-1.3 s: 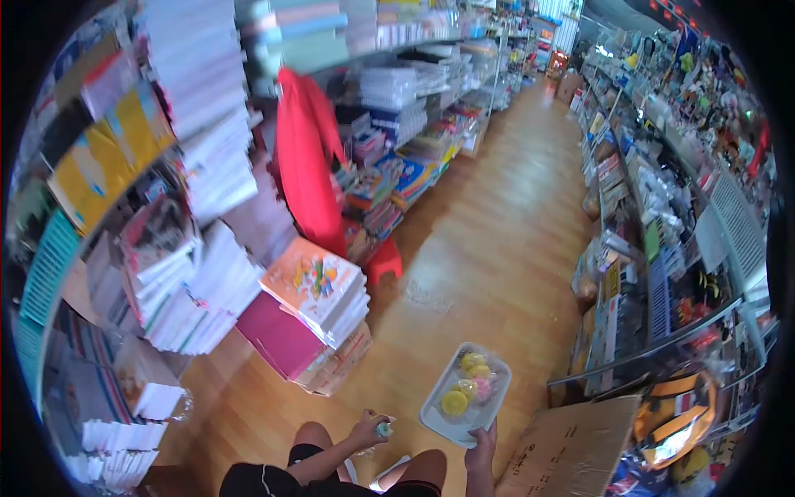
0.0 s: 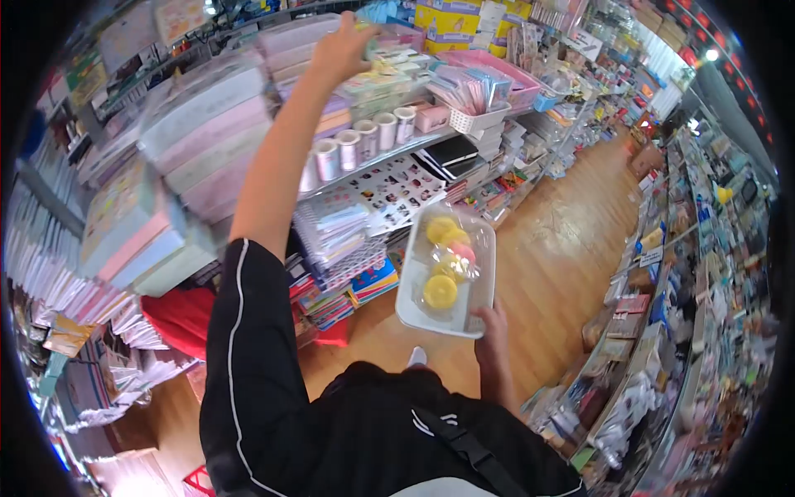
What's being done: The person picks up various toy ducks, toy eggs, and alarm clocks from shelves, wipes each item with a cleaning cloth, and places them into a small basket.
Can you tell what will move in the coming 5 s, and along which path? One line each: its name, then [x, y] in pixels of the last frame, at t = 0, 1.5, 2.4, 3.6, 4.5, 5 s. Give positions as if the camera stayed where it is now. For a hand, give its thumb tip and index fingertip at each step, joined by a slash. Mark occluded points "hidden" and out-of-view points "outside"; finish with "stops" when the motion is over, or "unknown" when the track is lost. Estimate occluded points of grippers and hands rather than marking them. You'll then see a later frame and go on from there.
small white plastic basket: [447, 270] [508, 133] [514, 162] [514, 177] [509, 186] [508, 180]
wrapped yellow duck disc toy: [440, 292] [515, 148] [509, 177] [500, 171] [495, 182] [495, 178]
wrapped yellow duck disc toy: [450, 267] [511, 132] [508, 157] [497, 154] [485, 165] [486, 161]
wrapped yellow duck disc toy: [456, 241] [496, 113] [515, 148] hidden [516, 177] [514, 175]
wrapped yellow duck disc toy: [441, 230] [484, 108] [498, 146] [504, 148] hidden hidden
wrapped pink disc toy: [462, 255] [505, 122] [520, 156] [513, 158] [499, 166] [499, 163]
wrapped mint green disc toy: [369, 50] [338, 63] stops
left hand: [365, 63]/[379, 30] [506, 139]/[472, 124] [506, 162]/[476, 154] [512, 187]/[482, 169] [504, 196]/[475, 178] [504, 192]/[474, 173]
right hand: [477, 309]/[478, 285] [521, 143]/[502, 92] [516, 169]/[508, 139] [521, 169]/[517, 145] [504, 168]/[504, 154] [511, 158]/[515, 161]

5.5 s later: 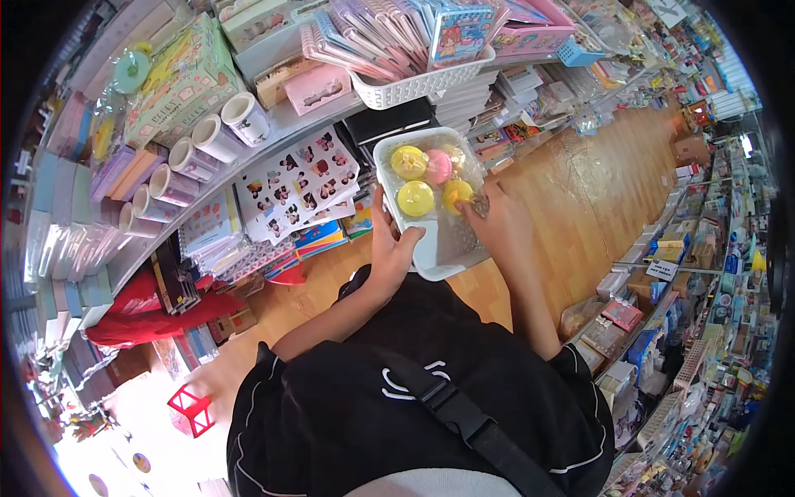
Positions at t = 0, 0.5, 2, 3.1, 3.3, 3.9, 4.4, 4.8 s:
small white plastic basket: [435, 203] [433, 202] [409, 202] [412, 189] stops
wrapped yellow duck disc toy: [415, 198] [410, 199] [389, 198] [405, 200] [404, 201] [392, 193] stops
wrapped yellow duck disc toy: [409, 162] [403, 163] [383, 161] [415, 147] [413, 147] [412, 138] [412, 143] [412, 146]
wrapped yellow duck disc toy: [457, 195] [458, 220] [439, 219] [446, 204] [443, 208] [442, 211] [444, 213] [442, 203]
wrapped yellow duck disc toy: [455, 158] [446, 158] hidden [421, 176] [419, 180] [406, 151] [395, 153] [394, 148]
wrapped pink disc toy: [436, 166] [432, 167] [405, 239] [417, 229] [413, 228] [414, 226] stops
left hand: [419, 230]/[381, 186] [416, 230]/[376, 187] [385, 221]/[349, 189] [387, 206]/[353, 182] [384, 205]/[352, 183] [388, 208]/[354, 182] [382, 204]/[358, 185] [376, 198]/[356, 181]
right hand: [468, 205]/[488, 196] [473, 228]/[486, 223] [401, 172]/[396, 146] [431, 162]/[426, 148] [442, 167]/[431, 154] [412, 155]/[423, 147] [401, 148]/[416, 145] [463, 207]/[453, 184]

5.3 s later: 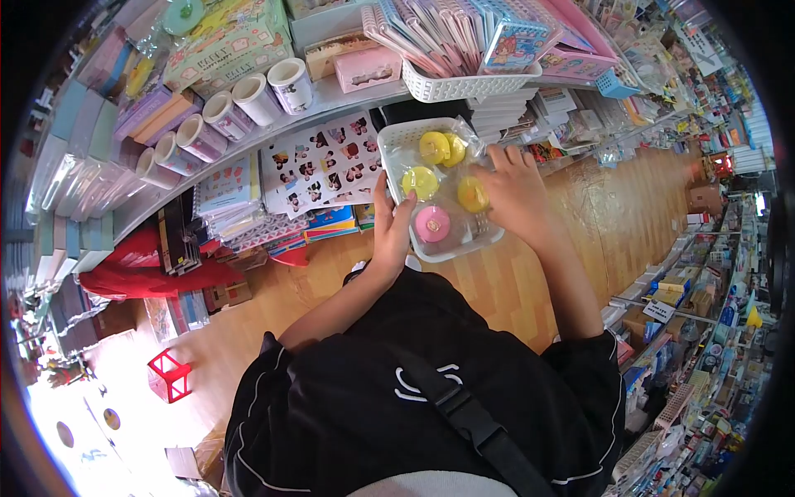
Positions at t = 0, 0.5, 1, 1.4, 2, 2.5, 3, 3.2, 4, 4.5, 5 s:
small white plastic basket: [440, 189] [446, 203] [444, 196] [440, 192] [438, 196] [442, 206] [433, 193] [431, 193] [433, 193] stops
wrapped yellow duck disc toy: [419, 183] [425, 194] [427, 160] stops
wrapped yellow duck disc toy: [473, 193] [474, 220] [475, 211] [470, 206] [480, 195] [407, 178] stops
left hand: [410, 196]/[386, 172] [420, 209]/[396, 180] [417, 203]/[392, 176] [411, 200]/[387, 177] [409, 202]/[388, 179] [409, 206]/[391, 183] [405, 199]/[383, 177] [407, 201]/[384, 177] [408, 203]/[384, 176] [418, 207]/[391, 176] unknown
right hand: [493, 197]/[485, 173] [425, 192]/[419, 155] [427, 149]/[450, 143] [482, 182]/[482, 148] [503, 211]/[490, 180] [420, 178]/[415, 166] [457, 223]/[452, 207] [454, 220]/[456, 207] [427, 193]/[444, 193] [455, 164]/[466, 161] [442, 163]/[452, 157]

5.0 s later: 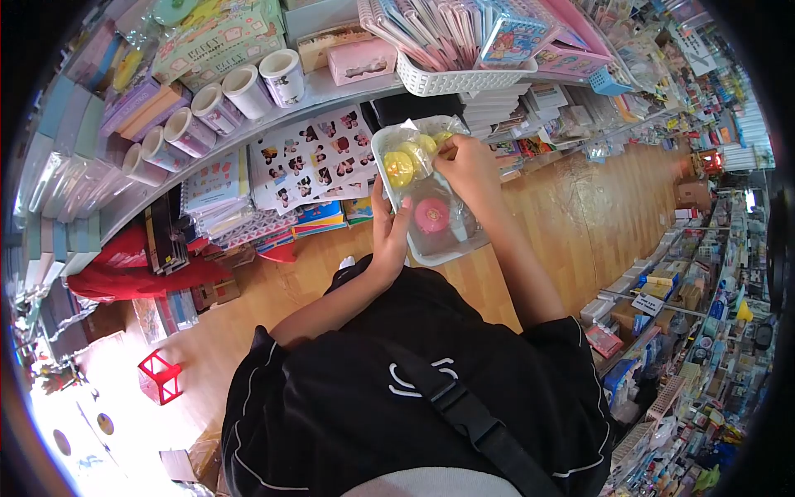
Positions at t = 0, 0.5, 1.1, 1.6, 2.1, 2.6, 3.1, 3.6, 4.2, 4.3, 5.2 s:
small white plastic basket: [432, 189] [431, 188] [431, 187] [432, 186] [436, 188] [434, 190] [427, 187] [350, 221] [153, 267] [146, 263] [129, 263]
wrapped yellow duck disc toy: [415, 156] [412, 156] [410, 156] [409, 156] [419, 153] [416, 157] [404, 156] [316, 200] [124, 242] [119, 238] [96, 248]
wrapped yellow duck disc toy: [451, 146] [448, 148] [443, 145] [439, 141] [451, 143] [447, 146] [436, 140] [346, 166] [136, 213] [131, 213] [88, 212]
wrapped yellow duck disc toy: [401, 167] [399, 167] [397, 167] [396, 167] [404, 166] [401, 167] [389, 169] [306, 217] [121, 258] [115, 254] [102, 268]
wrapped yellow duck disc toy: [425, 148] [438, 166] [440, 162] [431, 155] [441, 154] [438, 158] [426, 154] [340, 185] [137, 231] [131, 230] [102, 234]
wrapped pink disc toy: [432, 214] [432, 213] [430, 212] [428, 211] [434, 212] [425, 222] [462, 188] [393, 211] [180, 263] [171, 260] [156, 242]
wrapped mint green disc toy: [173, 7] [173, 7] [173, 7] [173, 7] [173, 7] [173, 7] [173, 7] [173, 7] outside outside [157, 242]
right hand: [436, 157]/[445, 151] [452, 156]/[462, 155] [456, 177]/[462, 168] [486, 159]/[493, 152] [451, 208]/[461, 184] [436, 224]/[444, 200] [473, 172]/[478, 159] [427, 41]/[422, 44] outside outside [130, 212]/[127, 203]

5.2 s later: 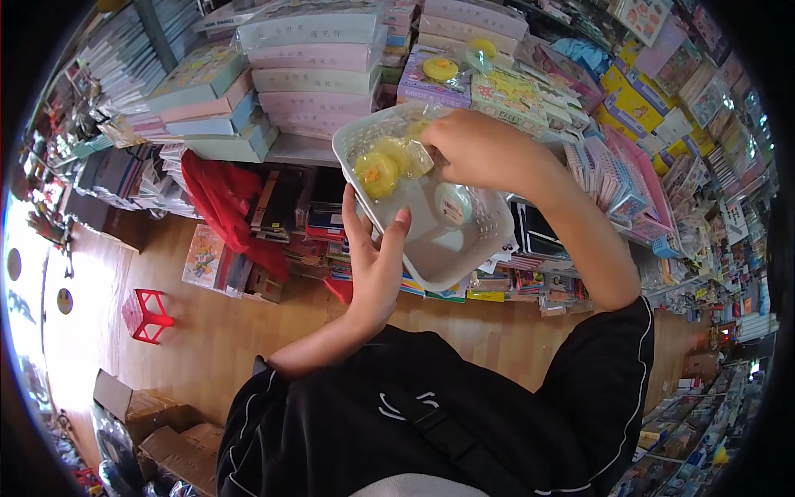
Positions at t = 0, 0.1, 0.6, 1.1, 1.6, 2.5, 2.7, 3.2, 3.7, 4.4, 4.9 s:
small white plastic basket: [424, 196] [424, 198] [428, 203] [421, 208] [388, 215] [366, 216] [372, 220] [365, 223] [358, 216] [361, 221] [332, 215]
wrapped yellow duck disc toy: [391, 158] [392, 161] [399, 170] [391, 177] [352, 185] [335, 185] [339, 189] [328, 197] [322, 187] [324, 190] [292, 192]
wrapped yellow duck disc toy: [421, 133] [421, 138] [430, 149] [422, 159] [382, 162] [366, 160] [369, 168] [358, 172] [352, 161] [357, 168] [324, 165]
wrapped yellow duck disc toy: [375, 175] [377, 178] [383, 184] [376, 192] [340, 202] [324, 202] [327, 207] [317, 213] [312, 202] [311, 207] [283, 206]
wrapped yellow duck disc toy: [416, 157] [416, 159] [422, 165] [414, 173] [377, 177] [359, 176] [362, 183] [353, 187] [345, 175] [349, 183] [318, 180]
wrapped pink disc toy: [457, 203] [458, 201] [466, 190] [457, 197] [422, 199] [405, 190] [403, 195] [397, 206] [396, 206] [394, 208] [363, 199]
wrapped mint green disc toy: [452, 204] [452, 204] [454, 208] [439, 217] [407, 220] hidden hidden [390, 226] [388, 226] [386, 226] [357, 217]
wrapped mint green disc toy: [476, 60] [476, 60] [476, 60] [476, 60] [497, 47] [366, 215] [365, 227] [363, 231] [362, 231] [362, 230] [333, 223]
wrapped yellow duck disc toy: [440, 68] [440, 68] [440, 68] [440, 68] [440, 68] [440, 68] [440, 68] [435, 69] [349, 242] [339, 248] [314, 241]
wrapped yellow duck disc toy: [482, 48] [482, 48] [482, 48] [482, 48] [482, 48] [482, 48] [482, 48] [482, 48] [482, 48] [482, 48] [479, 22]
left hand: [401, 212]/[357, 184] [398, 212]/[357, 187] [404, 216]/[366, 195] [391, 219]/[360, 199] [356, 231]/[327, 211] [340, 232]/[312, 213] [344, 234]/[315, 217] [331, 239]/[306, 221] [316, 233]/[300, 213] [312, 239]/[312, 218] [284, 233]/[285, 212]
right hand: [456, 170]/[453, 162] [448, 171]/[444, 155] [471, 183]/[471, 155] [483, 128]/[483, 100] [505, 52]/[509, 41] [420, 235]/[399, 225] [410, 251]/[393, 235] [443, 79]/[463, 73] [351, 241]/[342, 207] [461, 30]/[473, 24] [496, 14]/[495, 9]

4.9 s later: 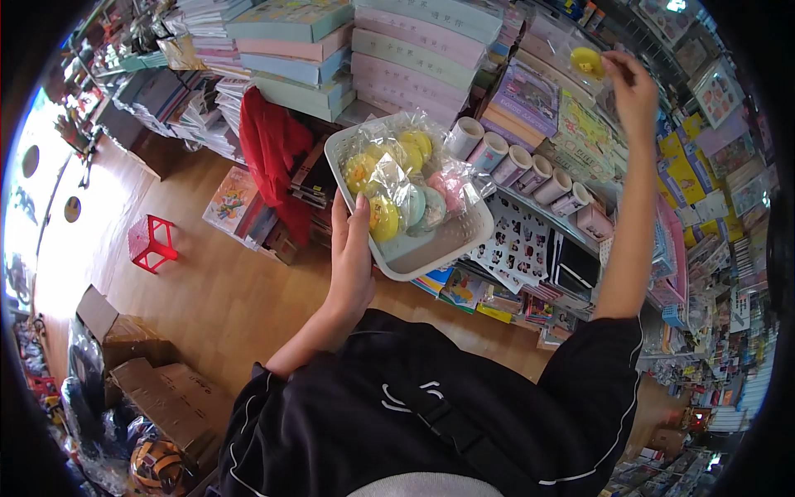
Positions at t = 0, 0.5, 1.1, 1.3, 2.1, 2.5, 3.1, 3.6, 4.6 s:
small white plastic basket: [409, 196] [419, 194] [545, 286] [588, 383] outside outside outside outside outside
wrapped yellow duck disc toy: [374, 162] [396, 146] [571, 247] [617, 363] outside outside outside stops
wrapped yellow duck disc toy: [415, 145] [436, 141] [593, 266] [624, 381] outside outside outside stops
wrapped yellow duck disc toy: [360, 173] [381, 159] [551, 240] [606, 351] outside outside outside outside outside
wrapped yellow duck disc toy: [405, 158] [426, 151] [579, 265] [615, 377] outside outside outside stops
wrapped pink disc toy: [445, 190] [460, 190] [564, 309] [590, 403] outside outside outside outside outside
wrapped mint green disc toy: [430, 206] [442, 207] [542, 307] [577, 394] outside outside outside outside outside
wrapped mint green disc toy: [411, 205] [421, 199] [551, 294] [592, 392] outside outside outside outside hidden
wrapped yellow duck disc toy: [383, 217] [392, 210] [514, 278] [570, 368] outside outside outside outside hidden
wrapped yellow duck disc toy: [588, 62] [435, 241] [527, 329] [560, 410] outside outside outside outside hidden
left hand: [358, 200]/[357, 179] [374, 186]/[374, 168] [528, 266]/[526, 235] [588, 363]/[589, 339] outside outside outside outside unknown
right hand: [605, 62]/[604, 56] [467, 240]/[452, 230] outside outside outside outside outside outside outside

